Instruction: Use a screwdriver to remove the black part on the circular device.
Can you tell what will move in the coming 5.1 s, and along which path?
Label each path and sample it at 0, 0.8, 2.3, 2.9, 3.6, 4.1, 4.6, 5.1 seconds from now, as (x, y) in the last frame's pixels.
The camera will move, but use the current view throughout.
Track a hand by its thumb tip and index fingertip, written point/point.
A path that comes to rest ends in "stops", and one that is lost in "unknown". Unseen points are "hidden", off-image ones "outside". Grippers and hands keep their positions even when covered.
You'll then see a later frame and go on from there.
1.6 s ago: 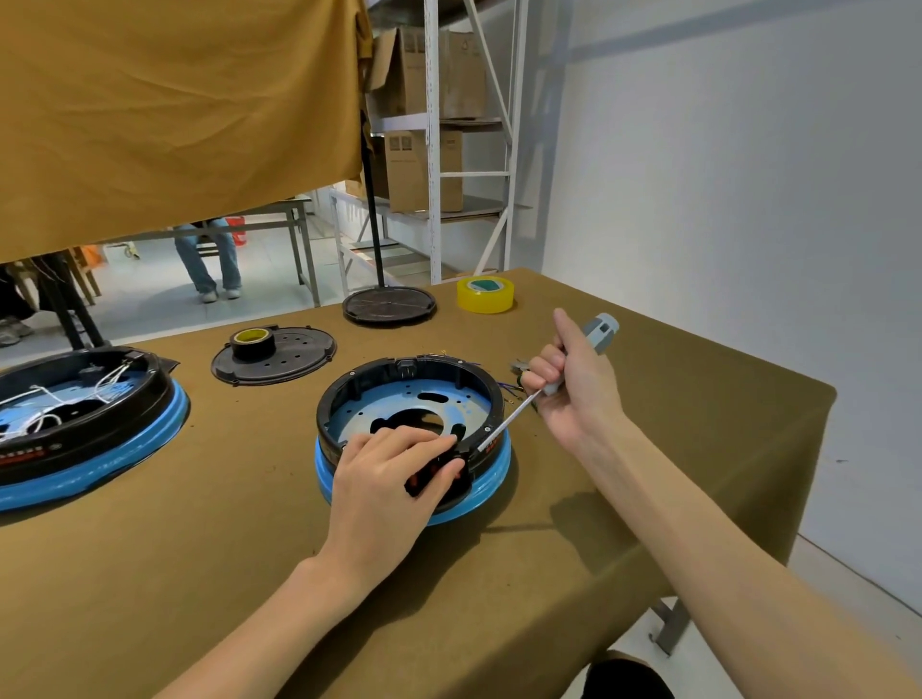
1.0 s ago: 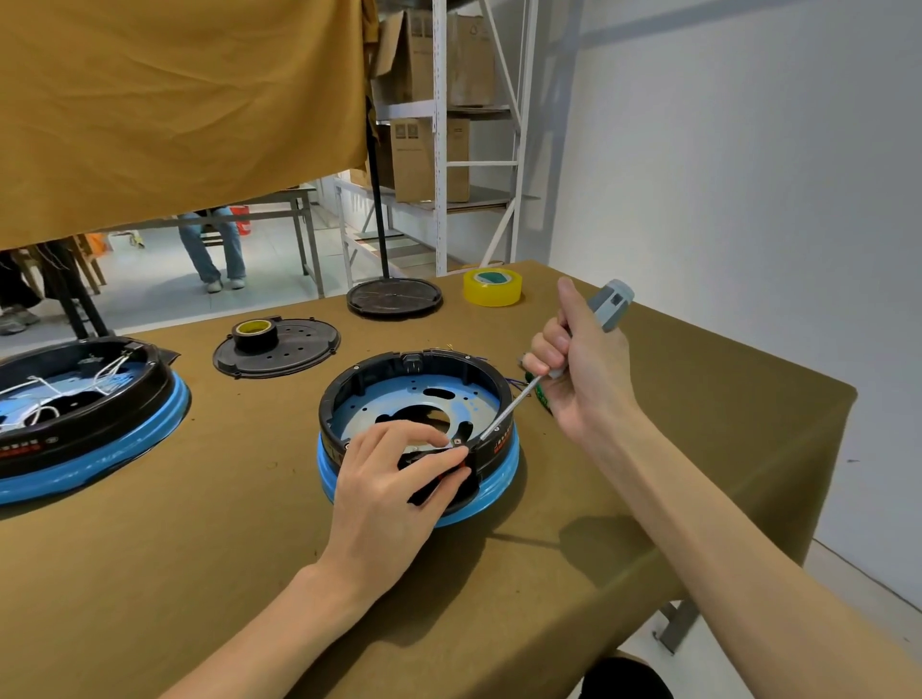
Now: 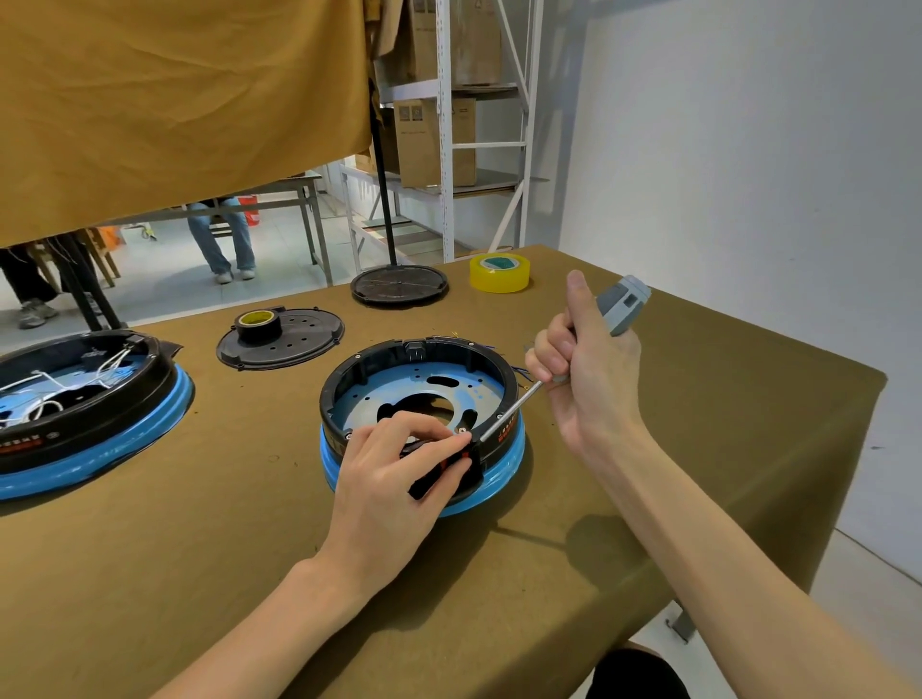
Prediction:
gray-handled screwdriver: (583, 340) (558, 340) (515, 340) (508, 338) (518, 363) (504, 437) (550, 403) (525, 394)
black and blue circular device: (421, 418) (417, 408) (408, 405) (403, 407) (401, 407) (402, 409) (399, 408) (381, 406)
left hand: (457, 464)/(457, 431) (454, 450)/(460, 419) (453, 441)/(460, 416) (446, 440)/(453, 410) (437, 444)/(445, 410) (419, 448)/(443, 413) (421, 451)/(442, 414) (401, 447)/(417, 411)
right hand: (566, 276)/(569, 334) (540, 297)/(539, 335) (486, 313)/(500, 334) (479, 309)/(486, 320) (473, 350)/(491, 364) (449, 436)/(464, 431) (506, 406)/(522, 400) (502, 399)/(505, 386)

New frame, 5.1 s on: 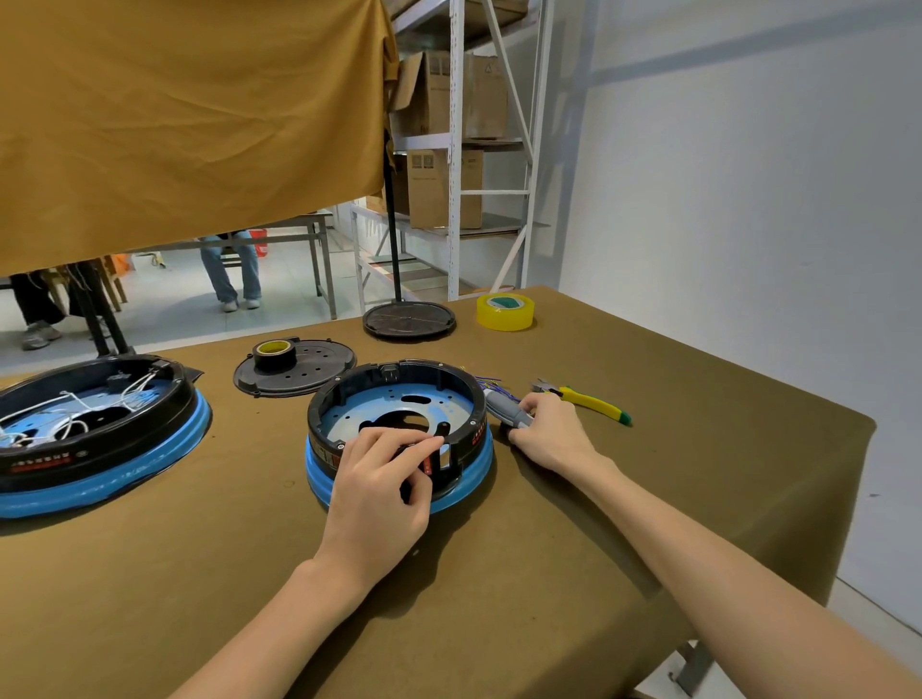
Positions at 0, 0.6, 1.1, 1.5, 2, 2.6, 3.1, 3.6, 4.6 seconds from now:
gray-handled screwdriver: (532, 428) (532, 372) (519, 364) (515, 367) (523, 371) (526, 377) (521, 382) (498, 371) (516, 374)
left hand: (416, 476)/(433, 441) (424, 462)/(427, 429) (440, 463)/(436, 432) (436, 464)/(434, 433) (437, 465)/(433, 434) (438, 467)/(436, 433) (440, 470)/(440, 429) (435, 470)/(437, 426) (441, 463)/(441, 426)
right hand: (509, 432)/(512, 420) (512, 334)/(500, 359) (539, 312)/(510, 346) (540, 313)/(508, 355) (540, 315)/(517, 368) (537, 323)/(520, 376) (526, 333)/(513, 383) (482, 321)/(482, 372) (528, 325)/(501, 367)

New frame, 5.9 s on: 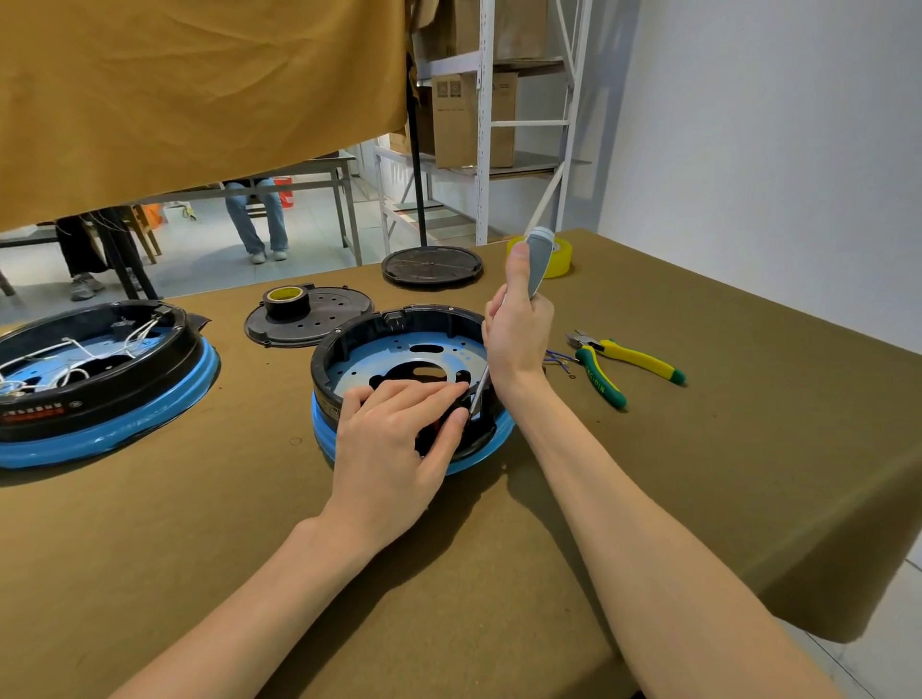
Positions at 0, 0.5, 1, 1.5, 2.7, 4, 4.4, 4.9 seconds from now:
gray-handled screwdriver: (519, 307) (526, 313) (531, 317) (524, 326) (528, 439) (519, 426) (515, 418) (561, 415)
left hand: (459, 410)/(459, 383) (461, 406)/(461, 379) (457, 402)/(462, 376) (459, 401)/(461, 376) (452, 400)/(455, 384) (453, 425)/(460, 394) (443, 426)/(455, 405) (439, 417)/(449, 376)
right hand: (517, 250)/(498, 311) (533, 259)/(509, 319) (539, 262)/(504, 312) (531, 272)/(510, 290) (449, 431)/(458, 410) (453, 426)/(463, 385) (452, 414)/(466, 406) (494, 403)/(509, 406)

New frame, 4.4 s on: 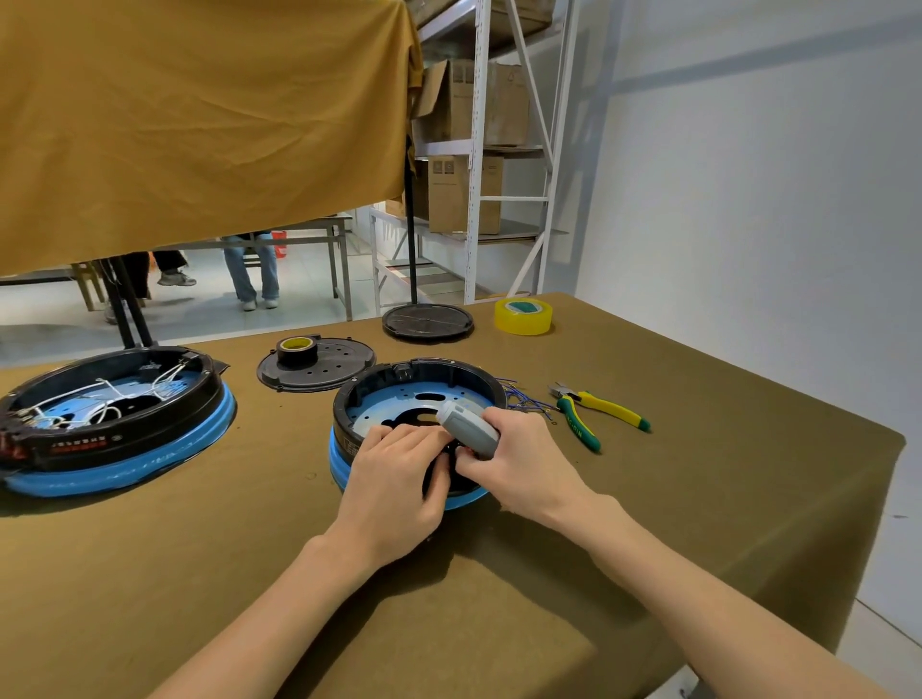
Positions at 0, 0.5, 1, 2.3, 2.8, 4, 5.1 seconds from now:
gray-handled screwdriver: (507, 454) (545, 451) (560, 428) (514, 355) (523, 354) (517, 343) (503, 355)
left hand: (446, 460)/(455, 443) (442, 453)/(451, 418) (442, 463)/(452, 428) (444, 458)/(441, 432) (444, 461)/(441, 432) (446, 458)/(444, 431) (452, 452)/(452, 430)
right hand: (454, 450)/(466, 444) (490, 440)/(503, 443) (533, 422)/(537, 410) (535, 309)/(505, 337) (548, 312)/(518, 338) (526, 302)/(503, 326) (506, 316)/(485, 334)

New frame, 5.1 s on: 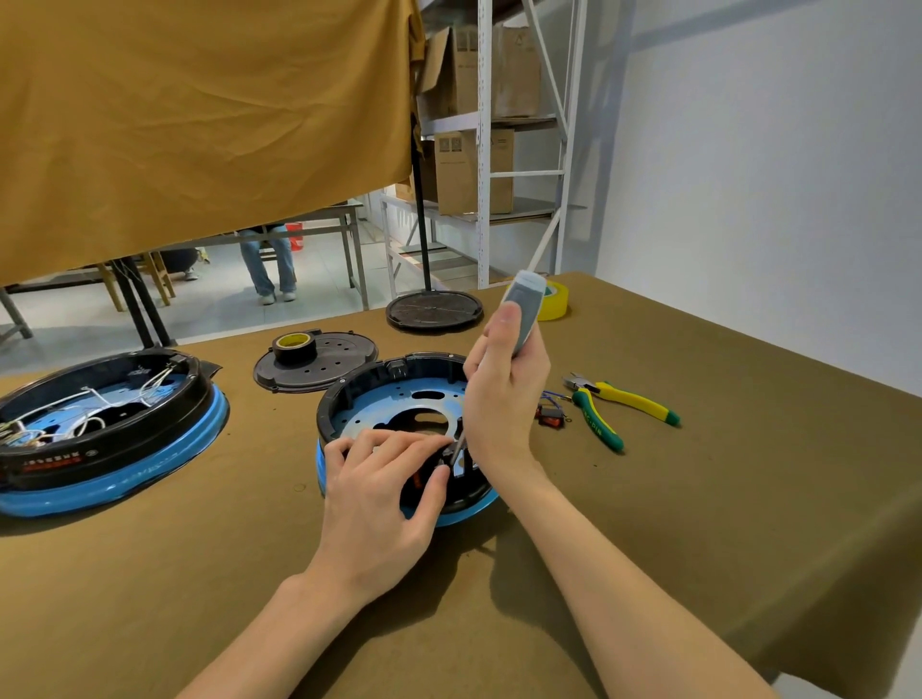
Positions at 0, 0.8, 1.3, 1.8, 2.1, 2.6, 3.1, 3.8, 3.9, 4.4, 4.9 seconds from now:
gray-handled screwdriver: (501, 352) (502, 359) (510, 367) (512, 365) (517, 371) (523, 368) (533, 354) (504, 355) (513, 357) (504, 373) (505, 378)
right hand: (502, 305)/(480, 326) (502, 311)/(483, 331) (521, 319)/(496, 347) (525, 317)/(498, 346) (535, 321)/(506, 353) (546, 319)/(513, 350) (560, 312)/(523, 339) (521, 302)/(496, 343) (532, 305)/(502, 342) (517, 321)/(491, 357) (528, 329)/(493, 363)

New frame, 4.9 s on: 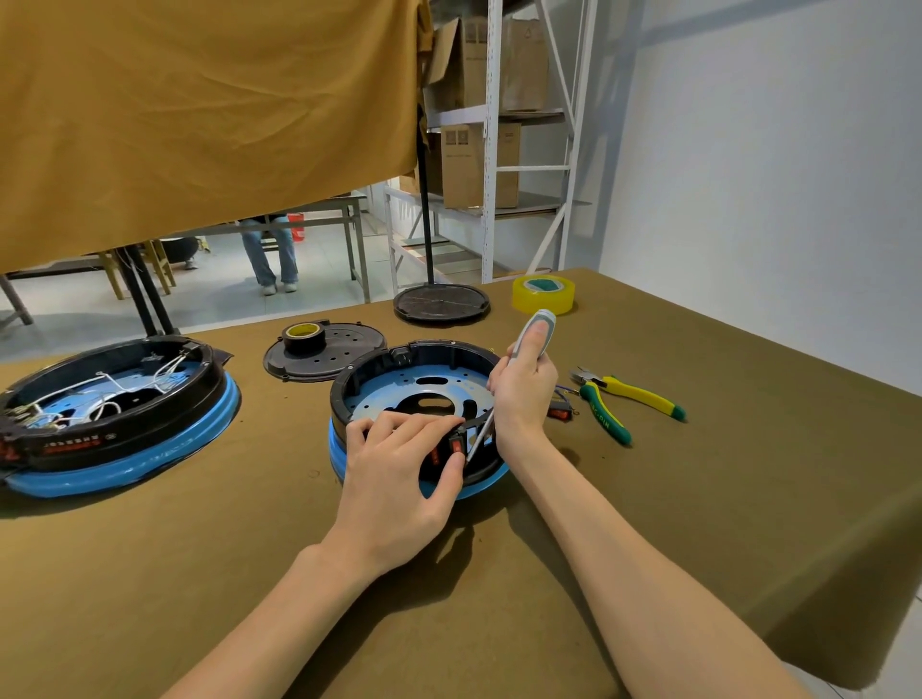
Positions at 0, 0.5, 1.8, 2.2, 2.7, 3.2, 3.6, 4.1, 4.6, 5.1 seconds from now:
gray-handled screwdriver: (517, 370) (551, 391) (597, 427) (605, 420) (611, 410) (535, 378) (558, 378) (547, 458) (569, 460) (557, 438)
small black and red switch: (457, 444) hidden hidden hidden (579, 420) (581, 422) (581, 422) (581, 422) hidden hidden
left hand: (462, 451)/(461, 414) (465, 452)/(457, 417) (472, 465)/(456, 424) (472, 462)/(458, 425) (473, 466)/(457, 424) (446, 459)/(442, 426) (464, 437)/(468, 439) (443, 438)/(444, 430) (435, 452)/(433, 419) (436, 459)/(437, 419)
right hand: (541, 322)/(505, 356) (516, 342)/(519, 377) (564, 432)/(566, 419) (566, 426)/(580, 408) (580, 431)/(592, 404) (534, 306)/(532, 358) (587, 325)/(575, 355) (474, 454)/(502, 479) (493, 444)/(554, 479) (474, 437)/(552, 459)

